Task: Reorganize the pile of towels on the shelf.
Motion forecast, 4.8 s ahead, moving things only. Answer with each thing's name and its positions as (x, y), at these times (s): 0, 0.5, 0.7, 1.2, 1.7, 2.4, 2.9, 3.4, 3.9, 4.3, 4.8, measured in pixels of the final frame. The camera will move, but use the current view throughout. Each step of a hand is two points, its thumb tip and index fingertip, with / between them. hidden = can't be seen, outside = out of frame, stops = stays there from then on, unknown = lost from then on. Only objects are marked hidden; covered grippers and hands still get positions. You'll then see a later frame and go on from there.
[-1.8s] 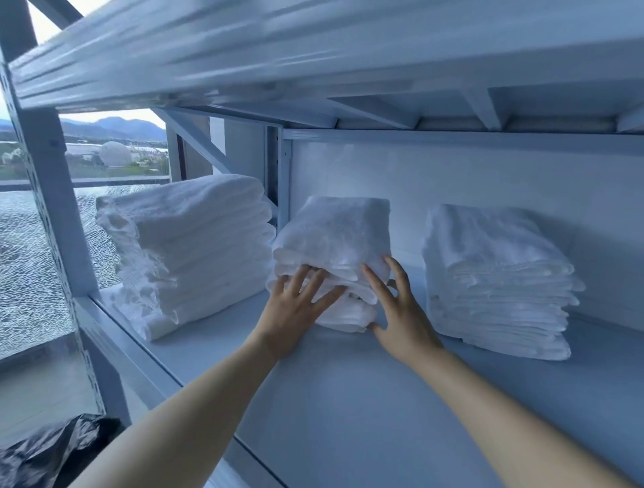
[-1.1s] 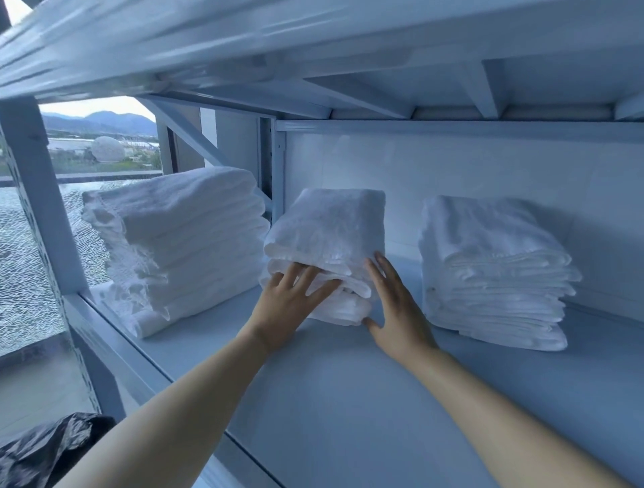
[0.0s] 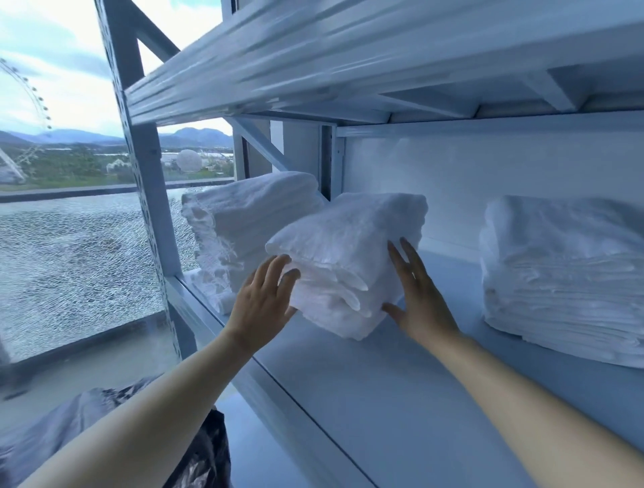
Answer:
stack of thick white towels: (350, 260) (352, 260) (350, 260) (351, 261) (327, 271) (322, 272) (321, 271) (304, 267) stops
left hand: (289, 315)/(293, 277) (306, 295)/(346, 250) (309, 282)/(344, 249) (315, 272)/(346, 250) (264, 300)/(298, 263) (317, 285)/(328, 244) (329, 269)/(341, 256) (489, 298)/(492, 272) (548, 300)/(542, 250) (520, 327)/(575, 262) (547, 341)/(576, 264)
right hand: (378, 302)/(393, 240) (379, 313)/(396, 248) (375, 312)/(394, 250) (376, 307)/(396, 250) (350, 332)/(354, 268) (329, 319)/(332, 263) (334, 324)/(340, 265) (479, 320)/(500, 271) (613, 326)/(626, 267) (606, 343)/(602, 268) (585, 356)/(597, 274)

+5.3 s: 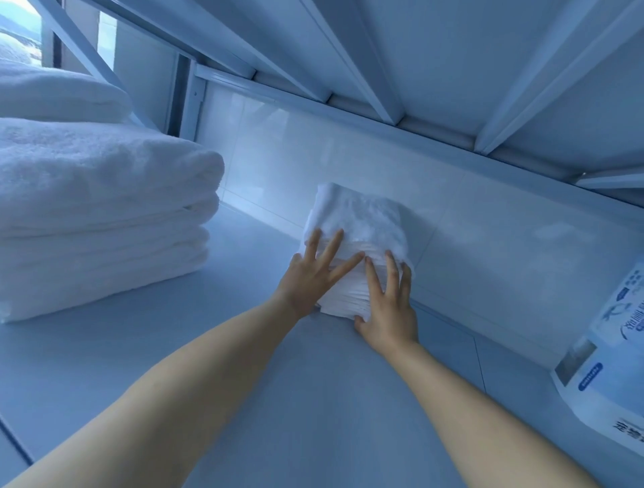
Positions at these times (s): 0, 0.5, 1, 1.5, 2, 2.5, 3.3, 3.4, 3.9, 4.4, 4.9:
stack of thin white towels: (355, 249) (356, 255) (322, 264) (259, 268) (257, 272) (268, 272) (244, 280) (236, 282) (184, 305) (193, 331) (209, 321)
left hand: (315, 305)/(358, 247) (290, 293)/(347, 258) (245, 302)/(314, 258) (178, 314)/(224, 254) (209, 313)/(246, 227) (202, 315)/(267, 231) (148, 324)/(226, 255) (135, 330)/(216, 262) (60, 367)/(153, 279) (120, 417)/(195, 273) (109, 404)/(179, 301)
right hand: (356, 317)/(369, 256) (371, 337)/(365, 291) (347, 324)/(363, 266) (265, 351)/(326, 276) (246, 343)/(308, 246) (242, 362)/(288, 263) (213, 379)/(254, 291) (203, 390)/(243, 297) (131, 454)/(174, 327) outside/(263, 335) (220, 449)/(272, 341)

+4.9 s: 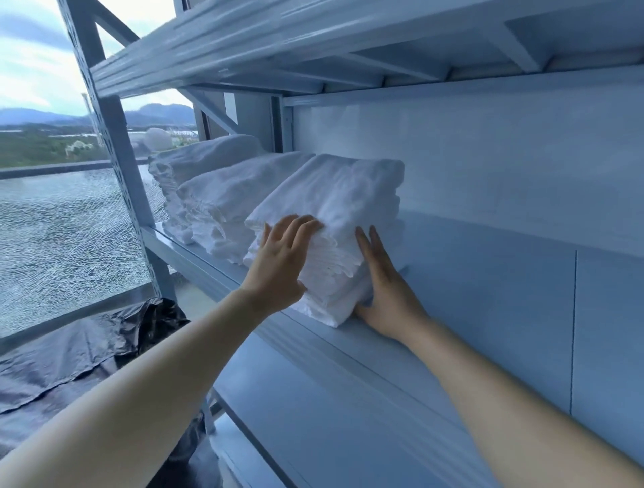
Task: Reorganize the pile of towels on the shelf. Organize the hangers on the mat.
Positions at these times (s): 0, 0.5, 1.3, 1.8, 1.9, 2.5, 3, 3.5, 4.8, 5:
stack of thin white towels: (330, 233) (324, 229) (321, 231) (319, 230) (317, 229) (300, 228) (281, 226) (274, 223) hidden hidden
left hand: (296, 279)/(314, 225) (300, 255)/(301, 211) (317, 239)/(311, 196) (312, 286)/(301, 202) (304, 298)/(298, 205) (260, 257)/(262, 201) (208, 243)/(241, 206) (266, 238)/(283, 203) unknown
right hand: (350, 298)/(359, 227) (337, 289)/(353, 232) (338, 231)/(328, 185) (334, 286)/(325, 198) (331, 289)/(325, 198) (303, 266)/(290, 197) (304, 265)/(285, 207) (306, 263)/(310, 223) unknown

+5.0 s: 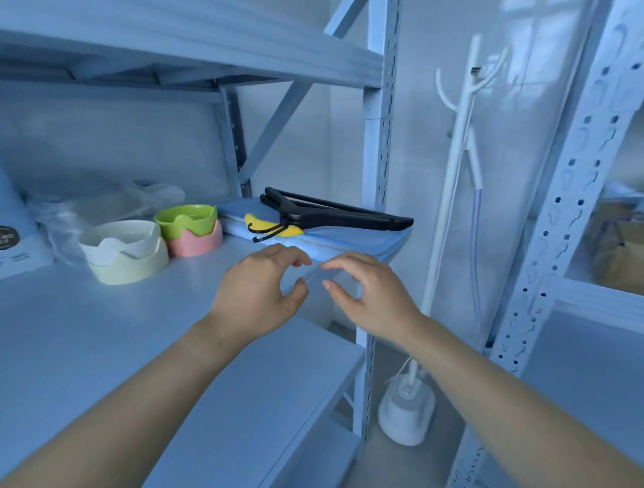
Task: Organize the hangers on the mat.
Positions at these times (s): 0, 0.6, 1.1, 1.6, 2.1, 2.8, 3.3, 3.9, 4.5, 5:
bunch of black hangers: (324, 213) (327, 202) (331, 204) (330, 207) (324, 202) (304, 199) stops
folded blue polka-dot mat: (320, 236) (320, 236) (320, 236) (337, 236) (332, 234) (317, 224) (324, 221) stops
left hand: (301, 278)/(307, 261) (352, 210)/(352, 200) (360, 227)/(352, 204) (388, 242)/(366, 235) (369, 243)/(351, 231) (339, 230)/(328, 224) (340, 223)/(331, 211) (333, 220)/(322, 199) (346, 228)/(324, 221) (353, 232)/(325, 221)
right hand: (327, 281)/(322, 268) (368, 214)/(364, 202) (375, 227)/(362, 212) (378, 230)/(365, 217) (369, 228)/(362, 216) (344, 217)/(338, 209) (347, 213)/(340, 207) (343, 211)/(336, 209) stops

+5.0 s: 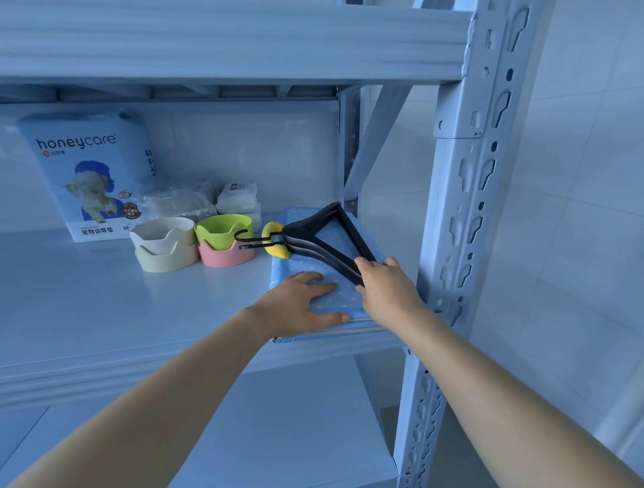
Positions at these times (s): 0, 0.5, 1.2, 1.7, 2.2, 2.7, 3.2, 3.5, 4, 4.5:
bunch of black hangers: (319, 239) (320, 226) (319, 216) (315, 212) (305, 213) (304, 215) (306, 204) (300, 209) (294, 212) (294, 211)
folded blue polka-dot mat: (330, 277) (332, 273) (326, 268) (326, 268) (319, 266) (321, 264) (319, 253) (318, 255) (314, 252) (312, 252)
left hand: (347, 316)/(335, 281) (346, 316)/(331, 279) (329, 225)/(313, 251) (337, 227)/(326, 238) (314, 263)/(309, 237) (321, 299)/(315, 261) (318, 280)/(312, 243) (317, 279)/(311, 244) (314, 273)/(309, 243) (305, 238)/(316, 213)
right hand: (360, 279)/(360, 269) (359, 273)/(360, 254) (353, 261)/(354, 248) (339, 252)/(342, 238) (329, 247)/(332, 240) (329, 246)/(334, 239) (328, 236)/(332, 233) (325, 240)/(328, 233) (317, 240)/(324, 224) (320, 236)/(324, 221)

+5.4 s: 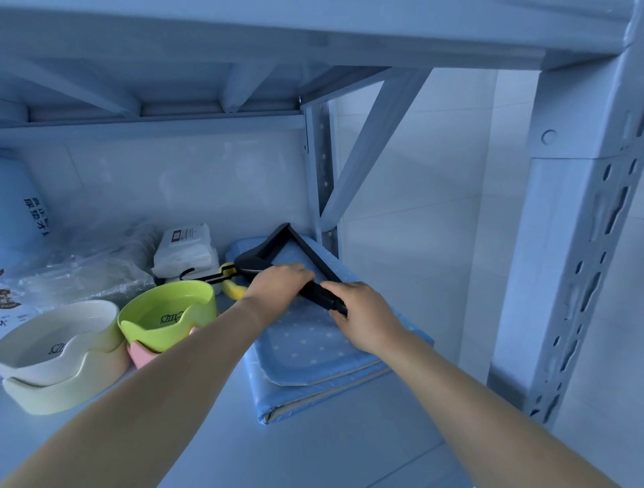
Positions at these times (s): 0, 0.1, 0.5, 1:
bunch of black hangers: (282, 262) (280, 262) (282, 262) (290, 274)
left hand: (292, 285)/(309, 281) (287, 286)/(309, 281) (296, 284)/(307, 281) (306, 317)/(302, 285)
right hand: (330, 307)/(316, 280) (328, 307)/(315, 279) (321, 302)/(319, 281) (332, 325)/(331, 300)

